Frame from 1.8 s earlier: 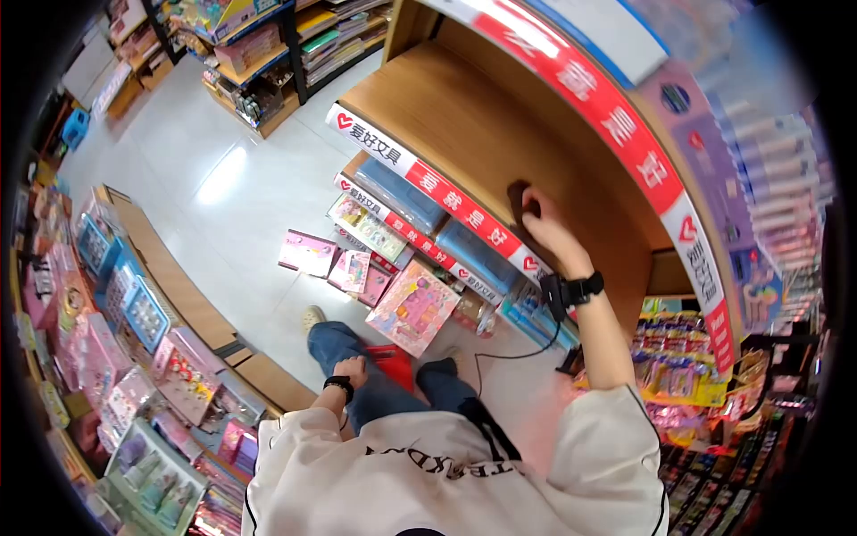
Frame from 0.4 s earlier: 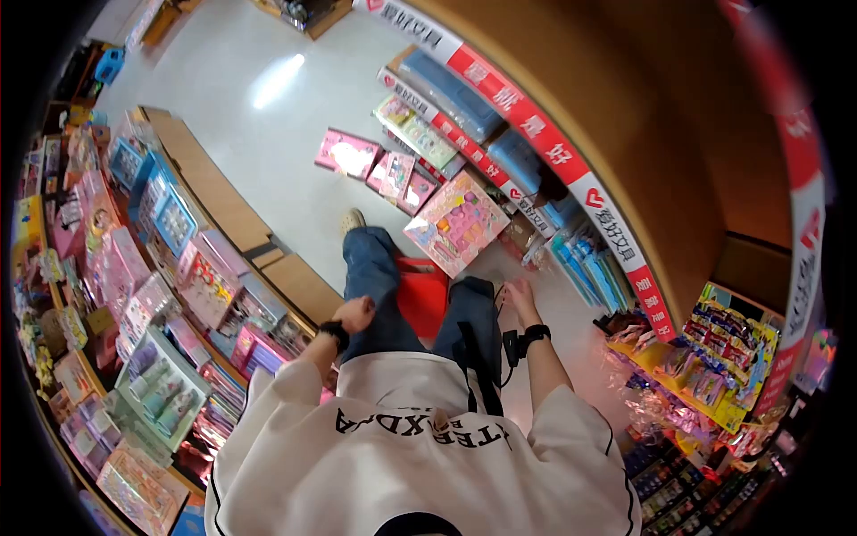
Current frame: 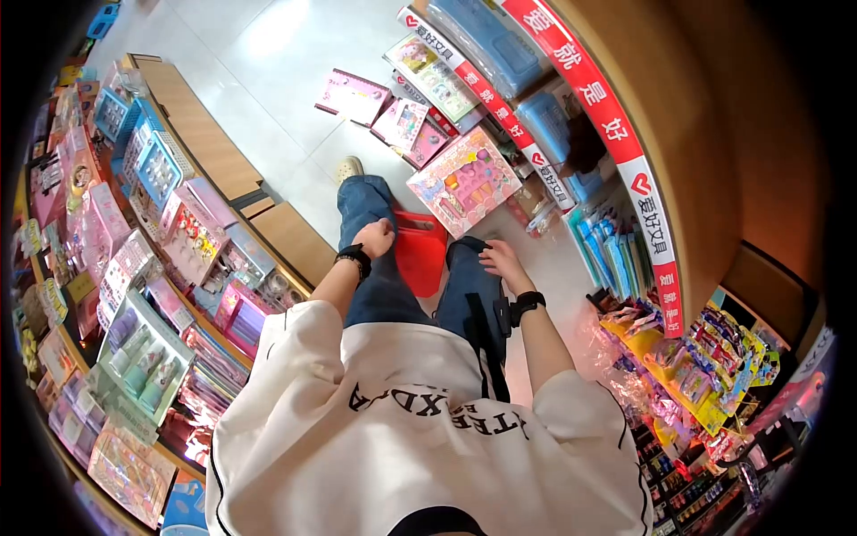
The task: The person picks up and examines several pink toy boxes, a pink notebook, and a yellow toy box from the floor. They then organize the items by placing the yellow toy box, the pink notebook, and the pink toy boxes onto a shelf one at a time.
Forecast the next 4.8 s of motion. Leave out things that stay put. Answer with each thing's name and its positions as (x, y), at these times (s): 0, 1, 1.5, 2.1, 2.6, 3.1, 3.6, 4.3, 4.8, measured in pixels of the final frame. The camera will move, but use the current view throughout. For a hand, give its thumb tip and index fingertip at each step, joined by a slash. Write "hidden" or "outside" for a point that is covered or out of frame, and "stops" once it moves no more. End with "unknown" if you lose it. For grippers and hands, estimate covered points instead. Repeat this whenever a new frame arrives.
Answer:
right hand: (487, 248)/(487, 243) outside unknown

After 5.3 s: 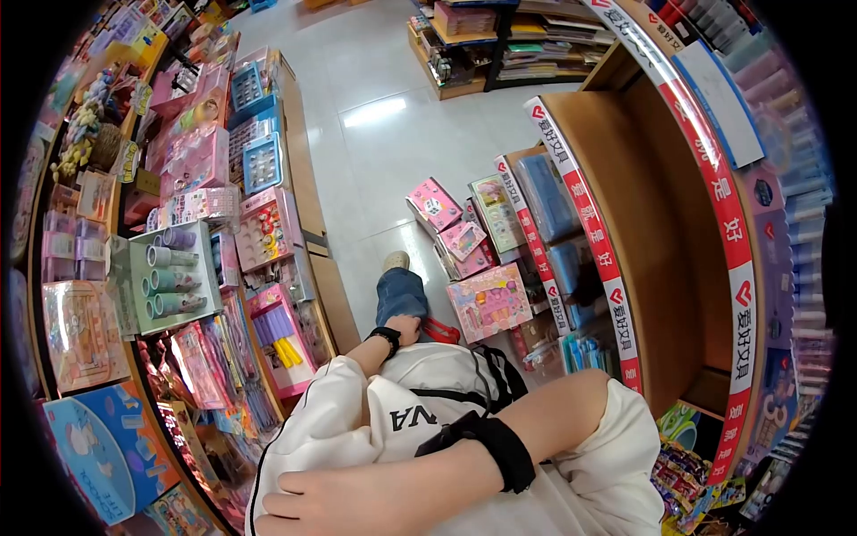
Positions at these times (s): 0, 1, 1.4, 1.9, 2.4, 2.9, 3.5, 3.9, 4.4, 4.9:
large flat pink toy box: (490, 301) (490, 301) (490, 296) (491, 299) (497, 297) (588, 314) (669, 402) (670, 384) (669, 382) (669, 375)
left hand: (417, 331)/(414, 328) (432, 319)/(430, 317) (452, 295)/(449, 280) (463, 297)/(456, 289) (452, 311)/(447, 293) (477, 324)/(488, 285) (629, 391)/(655, 363) (650, 367)/(669, 341) (651, 368)/(675, 339) (465, 257)/(463, 264)
right hand: outside (462, 286)/(458, 281) (486, 327)/(493, 336) (495, 334)/(491, 338) (526, 338)/(530, 322) (590, 398)/(616, 364) (652, 452)/(666, 447) (660, 426)/(682, 423) (658, 427)/(675, 423) (528, 353)/(517, 356)

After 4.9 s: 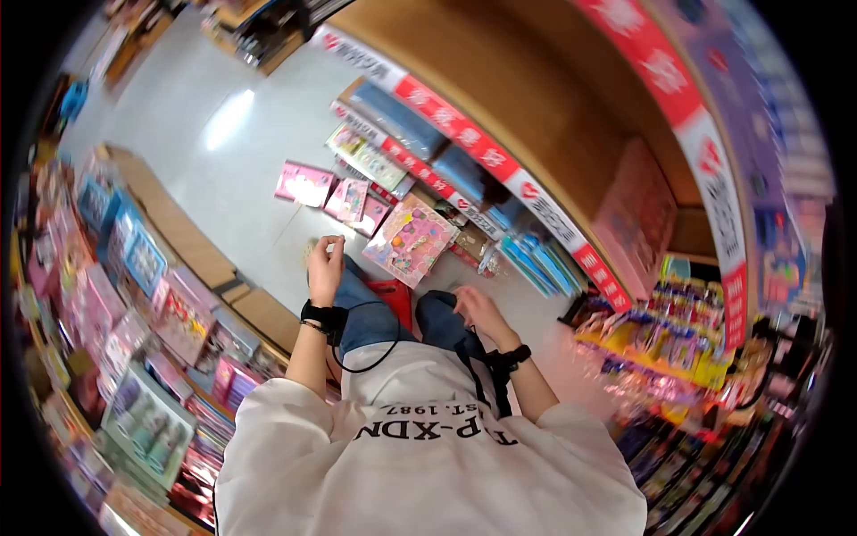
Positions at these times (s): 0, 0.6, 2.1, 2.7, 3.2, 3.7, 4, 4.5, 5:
large flat pink toy box: (410, 240) (408, 242) (390, 198) (639, 249) (638, 248) (639, 244) (645, 222) stops
left hand: (340, 240)/(344, 246) (370, 262)/(356, 252) (317, 321)/(289, 272) (632, 242)/(637, 204) (629, 243)/(622, 220) (621, 230)/(623, 206) (602, 203)/(591, 181) (330, 263)/(333, 264) (368, 267)/(369, 269)
right hand: (465, 293)/(456, 301) (414, 275)/(427, 277) (494, 283)/(514, 243) (668, 307)/(675, 300) (676, 296)/(675, 287) (674, 289)/(671, 280) (673, 306)/(676, 304) (435, 284)/(454, 264) (420, 264)/(436, 265)

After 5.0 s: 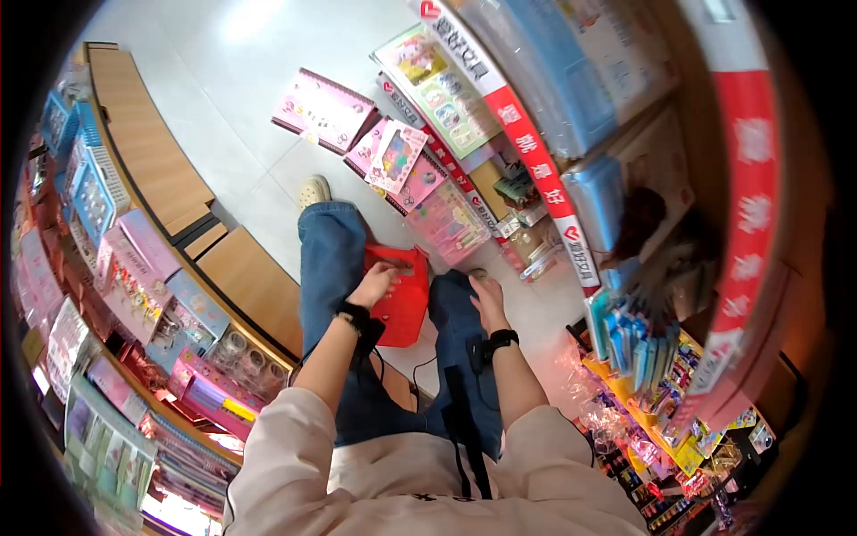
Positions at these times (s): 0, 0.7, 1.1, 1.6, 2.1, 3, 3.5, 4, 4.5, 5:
clear pink toy case with handle: (449, 222) (446, 231) (476, 288) (387, 442) (714, 493) (740, 425) (742, 393) (768, 377) stops
left hand: (397, 270)/(397, 267) (418, 235)/(407, 224) (442, 306)/(420, 300) (197, 423)/(194, 385) unknown
right hand: (470, 279)/(486, 276) (487, 231)/(489, 234) (528, 269)/(523, 271) (552, 459)/(536, 400) (675, 521)/(682, 496) (729, 437)/(754, 435) (749, 406)/(760, 398) (549, 405)/(586, 358) (362, 153)/(421, 148) (370, 156)/(431, 138)

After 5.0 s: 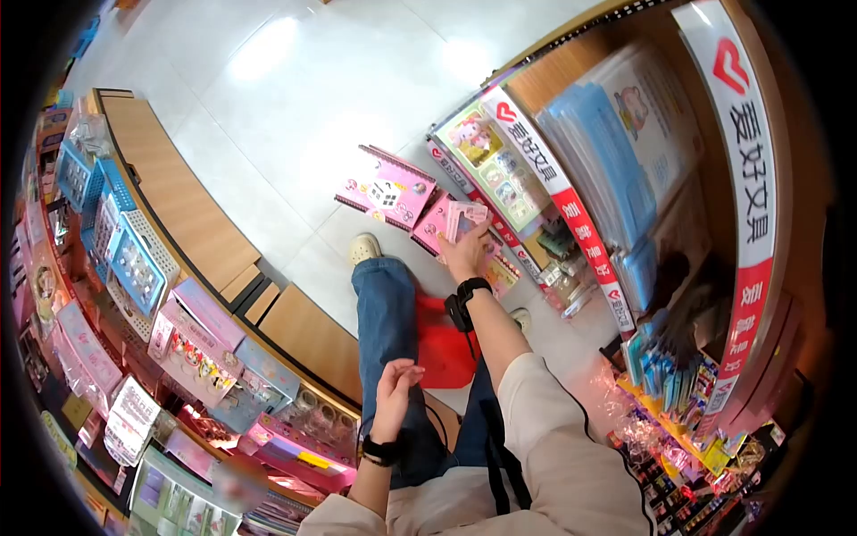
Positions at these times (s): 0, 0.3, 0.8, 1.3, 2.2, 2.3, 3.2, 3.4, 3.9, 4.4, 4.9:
small pink window box of beads: (465, 221) (445, 308) (580, 488) (755, 448) hidden hidden hidden hidden hidden hidden hidden
left hand: (409, 371)/(413, 363) (421, 365)/(408, 341) (572, 498)/(573, 452) (648, 509)/(651, 491) (564, 520)/(570, 500) (565, 516)/(572, 498) (571, 510)/(576, 493) (566, 512)/(573, 493) (537, 515)/(543, 492) (538, 520)/(544, 497) (513, 496)/(516, 473)
right hand: (441, 237)/(495, 219) (442, 329)/(465, 273) (559, 533)/(629, 473) (739, 473)/(765, 434) (800, 349)/(819, 331) (799, 352)/(818, 335) (796, 368)/(813, 354) (797, 368)/(813, 356) (792, 370)/(800, 356) (785, 426)/(799, 414) (660, 471)/(652, 468)

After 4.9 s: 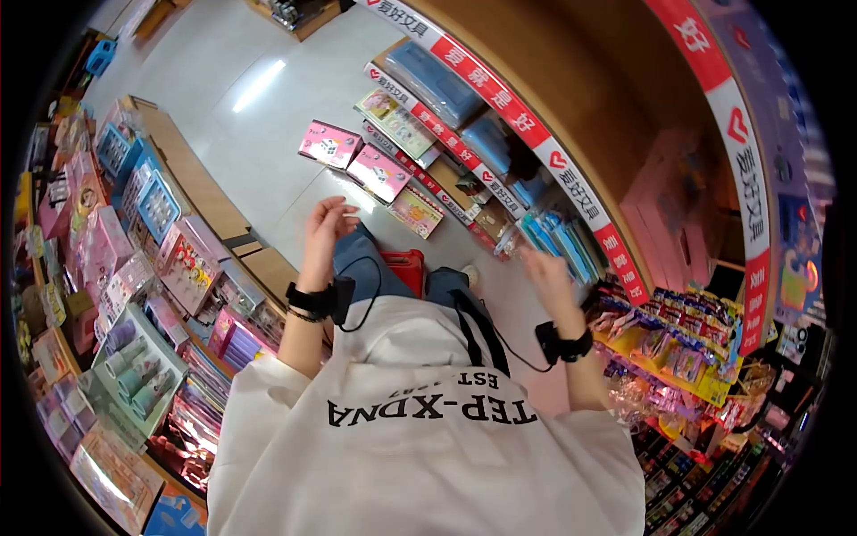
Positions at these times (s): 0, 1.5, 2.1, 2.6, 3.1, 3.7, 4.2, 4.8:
left hand: (338, 207)/(344, 198) (335, 296)/(323, 297) (341, 307)/(331, 318) (355, 284)/(341, 297) (352, 297)/(335, 299) (349, 355)/(352, 357) (394, 263)/(397, 266) (393, 224)/(390, 211)
right hand: (525, 254)/(528, 267) (448, 300)/(463, 306) (448, 305)/(460, 313) (432, 299)/(439, 310) (409, 298)/(422, 309) (405, 370)/(407, 372) (428, 272)/(427, 273) (427, 222)/(431, 222)

